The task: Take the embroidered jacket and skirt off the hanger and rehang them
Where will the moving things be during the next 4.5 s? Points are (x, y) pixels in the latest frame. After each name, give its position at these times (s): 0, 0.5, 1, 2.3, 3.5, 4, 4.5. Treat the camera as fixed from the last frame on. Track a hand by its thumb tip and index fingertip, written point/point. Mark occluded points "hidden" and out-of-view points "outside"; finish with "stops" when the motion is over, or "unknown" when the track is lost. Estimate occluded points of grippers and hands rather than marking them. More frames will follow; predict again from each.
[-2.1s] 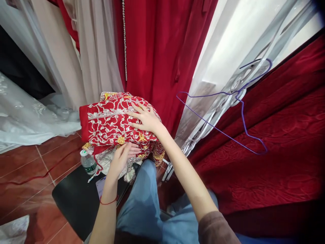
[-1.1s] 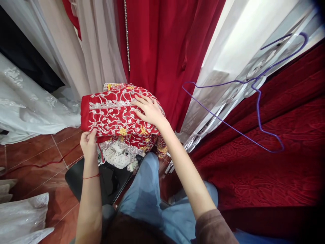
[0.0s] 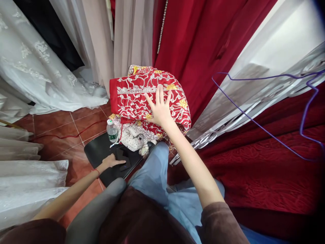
red embroidered skirt: (145, 100) (145, 100) (145, 100) (145, 100) (144, 101) (142, 95) (177, 60)
right hand: (148, 119)/(145, 93) (148, 119)/(146, 94) (148, 119)/(146, 93) (148, 119)/(146, 92) (148, 120)/(146, 93) (134, 115)/(141, 82) (196, 55)/(210, 23)

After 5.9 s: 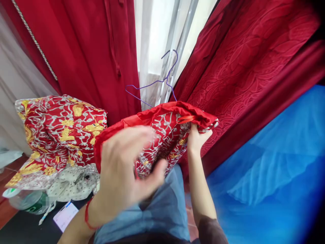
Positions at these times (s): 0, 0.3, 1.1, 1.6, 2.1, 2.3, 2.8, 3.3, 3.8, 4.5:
red embroidered skirt: (162, 139) (159, 147) (171, 153) (155, 135) (143, 135) (142, 135) (143, 133) (145, 132) (148, 133) (156, 138)
purple wire hanger: (162, 87) (162, 87) (162, 87) (162, 87) (162, 87) (162, 87) (162, 87) (162, 87) (169, 92) (166, 94)
left hand: (155, 161)/(144, 134) (128, 136)/(123, 144) (127, 118)/(123, 119) (130, 102)/(125, 102) (124, 93)/(123, 96) (127, 90)/(125, 92) (127, 83)/(124, 85) (129, 86)/(133, 85) (140, 98)/(141, 98) (134, 96)/(134, 95)
right hand: (193, 119)/(197, 126) (191, 130)/(194, 129) (227, 133)/(225, 138) (179, 124)/(185, 128) (163, 133)/(163, 134) (168, 134)/(167, 134) (175, 132)/(172, 133) (180, 130)/(178, 131) (183, 125)/(180, 126) (199, 129)/(197, 130)

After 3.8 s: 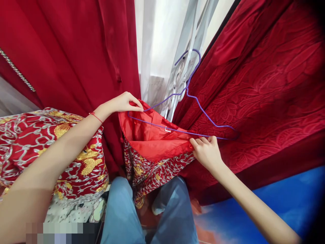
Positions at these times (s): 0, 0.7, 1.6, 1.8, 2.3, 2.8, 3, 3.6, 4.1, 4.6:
red embroidered skirt: (155, 157) (163, 161) (165, 159) (161, 158) (162, 153) (164, 153) (163, 157) (162, 157) (165, 158) (167, 159)
purple wire hanger: (183, 105) (177, 105) (176, 102) (175, 102) (174, 99) (177, 98) (175, 98) stops
left hand: (143, 111)/(144, 110) (136, 106)/(135, 104) (138, 109)/(134, 110) (135, 109)/(135, 106) (132, 102)/(133, 101) (138, 88)/(142, 86) (142, 100)/(145, 100) (147, 120)/(129, 110) (157, 128)/(137, 118) (160, 105)/(155, 108)
right hand: (197, 144)/(193, 144) (218, 149)/(216, 149) (200, 116)/(198, 120) (189, 119)/(190, 122) (180, 111)/(182, 115) (184, 113)/(185, 114) (174, 118)/(182, 113) (176, 116)/(179, 115) stops

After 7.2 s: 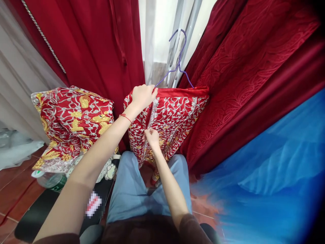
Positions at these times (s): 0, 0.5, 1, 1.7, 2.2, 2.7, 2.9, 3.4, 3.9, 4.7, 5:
red embroidered skirt: (162, 125) (164, 123) (163, 119) (162, 119) (163, 118) (162, 117) (164, 117) (163, 117) (160, 122) stops
left hand: (156, 88)/(151, 92) (155, 88)/(152, 89) (141, 137)/(140, 134) (140, 135)/(142, 135) (144, 136)/(144, 137) (143, 123)/(142, 126) (144, 123)/(146, 125) (146, 123)/(146, 128) (137, 102)/(136, 102) (143, 90)/(144, 90) (150, 82)/(149, 89)
right hand: (144, 130)/(144, 134) (145, 133)/(145, 136) (145, 132)/(144, 134) (142, 130)/(141, 131) (145, 121)/(143, 123) (143, 119)/(143, 122) (144, 112)/(143, 116) (145, 94)/(144, 99) (171, 97)/(171, 99) (183, 99)/(187, 87) (183, 100)/(187, 88)

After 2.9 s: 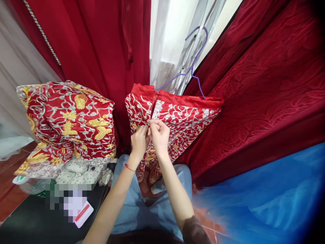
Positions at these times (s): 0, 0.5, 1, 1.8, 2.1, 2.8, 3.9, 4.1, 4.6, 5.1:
red embroidered skirt: (170, 126) (169, 126) (166, 132) (164, 133) (164, 133) (165, 132) (167, 132) (166, 132) (167, 129) (168, 128)
left hand: (146, 129)/(148, 131) (150, 130)/(149, 135) (141, 106)/(140, 105) (149, 93)/(150, 93) (158, 84)/(155, 92) (152, 112)/(154, 123) (153, 118)/(153, 125) (156, 127)/(157, 132) (149, 140)/(154, 140) (148, 133)/(151, 136)
right hand: (149, 119)/(148, 124) (152, 98)/(151, 104) (180, 104)/(180, 106) (192, 107)/(199, 93) (193, 108)/(199, 94) (192, 111)/(200, 93) (154, 131)/(146, 132) (156, 143)/(152, 151) (158, 151)/(155, 156) (144, 166)/(152, 178)

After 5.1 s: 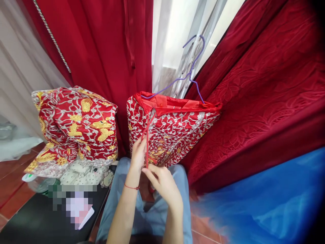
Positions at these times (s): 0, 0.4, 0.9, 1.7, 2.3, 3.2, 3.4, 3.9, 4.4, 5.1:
left hand: (148, 136)/(151, 139) (148, 137)/(153, 141) (151, 147)/(150, 153) (151, 150)/(148, 158) (143, 143)/(145, 150) (128, 112)/(128, 121) (111, 90)/(112, 97) (143, 102)/(138, 94) (151, 102)/(148, 105) (144, 99)/(141, 103)
right hand: (144, 168)/(152, 180) (144, 182)/(148, 192) (153, 132)/(153, 146) (149, 131)/(147, 131) (170, 132)/(169, 131) (201, 129)/(201, 131) (232, 130)/(234, 132) (167, 116)/(166, 117) (150, 103)/(147, 103) (160, 102)/(156, 106)

